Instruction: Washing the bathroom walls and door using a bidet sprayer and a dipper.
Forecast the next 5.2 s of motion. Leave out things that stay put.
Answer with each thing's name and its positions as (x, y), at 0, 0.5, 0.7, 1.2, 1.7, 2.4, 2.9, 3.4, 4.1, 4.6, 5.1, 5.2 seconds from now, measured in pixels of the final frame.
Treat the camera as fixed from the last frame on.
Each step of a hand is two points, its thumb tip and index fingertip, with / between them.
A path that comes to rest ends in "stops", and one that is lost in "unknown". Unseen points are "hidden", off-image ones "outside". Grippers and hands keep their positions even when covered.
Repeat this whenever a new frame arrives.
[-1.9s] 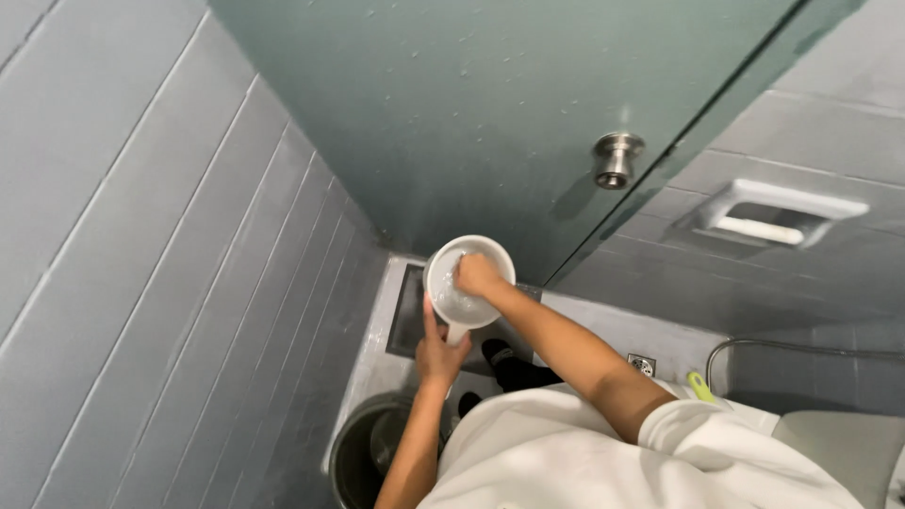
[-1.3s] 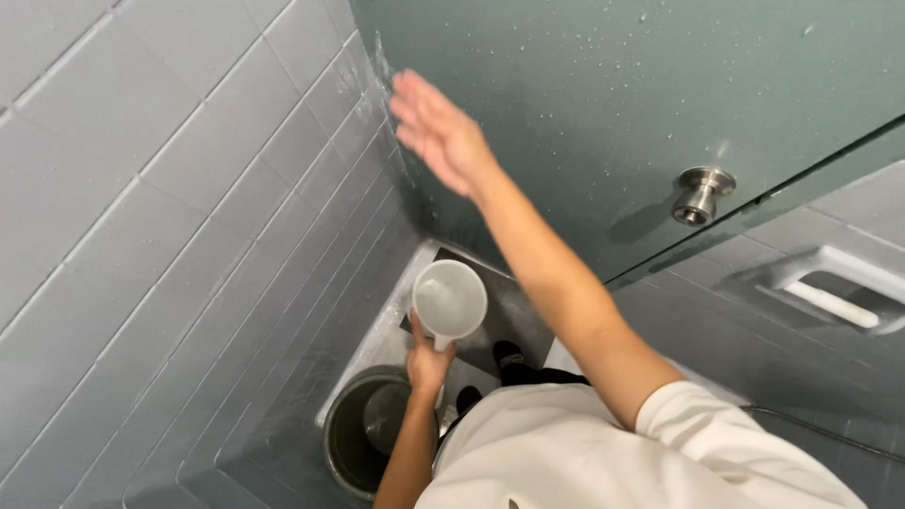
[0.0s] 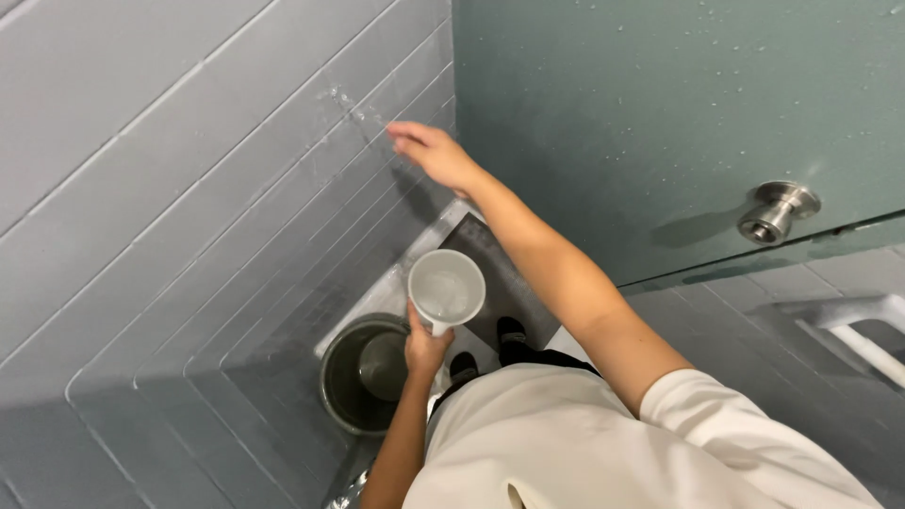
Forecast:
white plastic dipper: (445, 288) (464, 274) (499, 265) (589, 291) (620, 303) (642, 336) (658, 328) (669, 354) (595, 285) (462, 243) (443, 248) (445, 255)
left hand: (454, 331)/(412, 299) (460, 326)/(421, 282) (483, 319)/(454, 266) (546, 325)/(550, 262) (573, 338)/(581, 275) (600, 348)/(619, 298) (608, 342)/(632, 288) (620, 370)/(644, 315) (561, 325)/(554, 263) (469, 296)/(423, 256) (482, 286)/(429, 273) (483, 290)/(430, 286)
right hand: (400, 145)/(390, 136) (453, 251)/(464, 257) (488, 267)/(494, 273) (768, 206)/(752, 193) (603, 292)/(599, 294) (757, 297)/(740, 287) (758, 293)/(736, 292) (619, 324)/(609, 334) (635, 295)/(632, 285) (479, 248)/(474, 246) (438, 254)/(447, 256) (441, 274)/(449, 281)

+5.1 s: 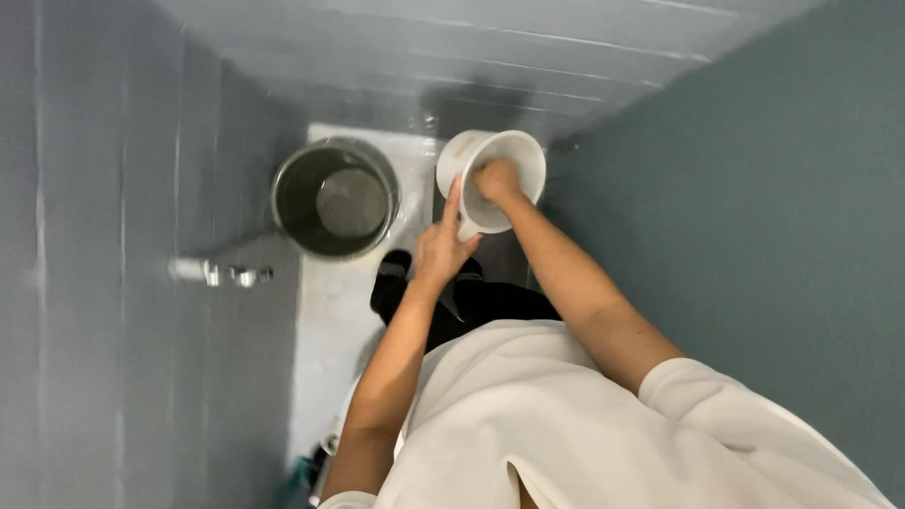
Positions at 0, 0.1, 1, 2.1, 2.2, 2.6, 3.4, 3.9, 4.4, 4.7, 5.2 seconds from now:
white plastic dipper: (493, 180) (487, 186) (370, 283) (352, 258) (344, 261) (348, 279) (372, 268) (396, 249) (405, 245) (395, 253) (375, 268)
dark gray-green bucket: (335, 198) (335, 198) (335, 198) (345, 183) (358, 187) (385, 207) (451, 186) (511, 195) (518, 207) (497, 210) (424, 172)
left hand: (483, 241)/(461, 184) (479, 244)/(449, 193) (399, 304)/(348, 309) (384, 279)/(336, 287) (377, 279)/(328, 290) (380, 297)/(331, 308) (402, 291)/(353, 297) (422, 275)/(370, 272) (428, 274)/(378, 268) (420, 280)/(369, 276) (401, 291)/(352, 295)
right hand: (483, 172)/(487, 181) (466, 188)/(465, 200) (436, 240)/(435, 220) (409, 233)/(405, 223) (411, 231)/(407, 219) (396, 194)/(400, 184) (467, 189)/(474, 181) (527, 161)/(542, 163) (538, 165)/(558, 175) (516, 175)/(533, 182) (442, 226)/(438, 212)

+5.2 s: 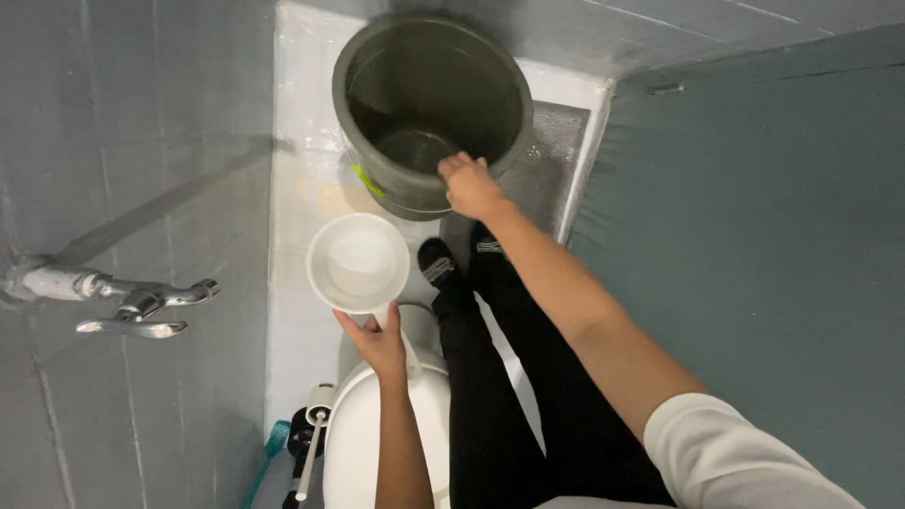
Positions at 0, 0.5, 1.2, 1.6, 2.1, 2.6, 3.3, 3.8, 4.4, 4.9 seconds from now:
white plastic dipper: (358, 264) (332, 279) (309, 284) (300, 261) (309, 249) (307, 252) (266, 269) (267, 273) (279, 264) (298, 236)
dark gray-green bucket: (431, 116) (391, 159) (390, 102) (382, 113) (380, 106) (286, 226) stops
chrome faucet lever: (130, 327) (130, 327) (130, 327) (130, 327) (130, 327) (130, 327) (134, 326) (133, 316) (103, 380) (103, 380)
left hand: (396, 298)/(326, 302) (371, 304)/(302, 311) (350, 308)/(295, 331) (351, 277)/(304, 310) (362, 255)/(329, 300) (368, 256)/(338, 302) (339, 279)/(286, 318) (341, 286)/(285, 321) (350, 263)/(310, 306) (349, 262)/(335, 288)
right hand: (449, 190)/(444, 170) (418, 226)/(404, 211) (423, 181)/(417, 172) (454, 166)/(444, 155) (443, 183)/(447, 167) (265, 202)/(257, 208) (192, 275)/(151, 289) (204, 288)/(140, 282) (196, 274)/(131, 249) (348, 220)/(365, 214)

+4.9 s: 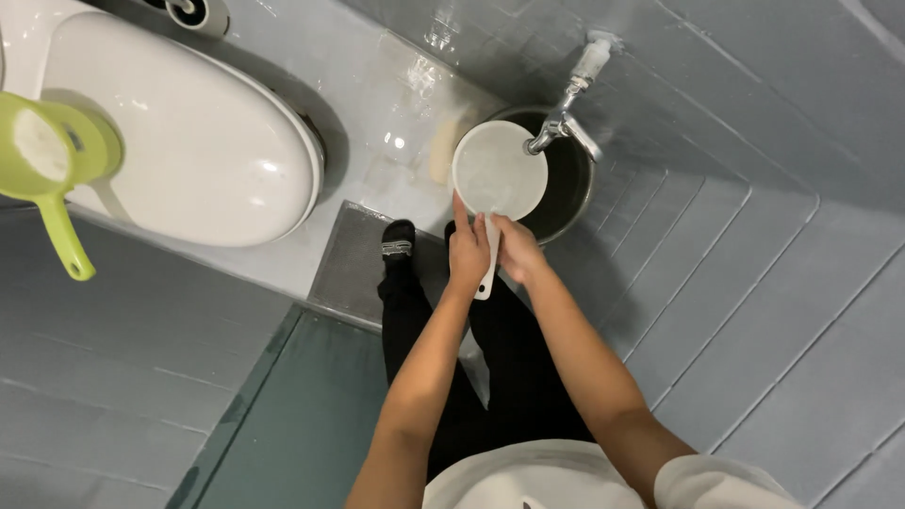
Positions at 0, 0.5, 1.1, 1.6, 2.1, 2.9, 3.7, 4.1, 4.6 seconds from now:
white plastic dipper: (499, 171) (506, 151) (492, 143) (518, 146) (523, 144) (518, 145) (516, 144) (523, 150) (494, 165)
chrome faucet lever: (581, 137) (581, 137) (581, 137) (581, 137) (574, 139) (563, 133) (547, 128) (541, 126) (556, 121)
left hand: (478, 218)/(453, 191) (470, 222)/(456, 210) (529, 177)/(517, 148) (560, 152)/(562, 94) (576, 149)/(578, 111) (579, 167)/(566, 145) (571, 152)/(559, 120) (529, 160)/(562, 88) (440, 160)/(431, 137)
right hand: (494, 211)/(487, 219) (507, 199)/(520, 196) (497, 192)/(500, 196) (521, 194)/(519, 199) (530, 193)/(521, 198) (524, 194)/(520, 203) (530, 193)/(526, 197) (538, 200)/(537, 201) (513, 211)/(516, 216)

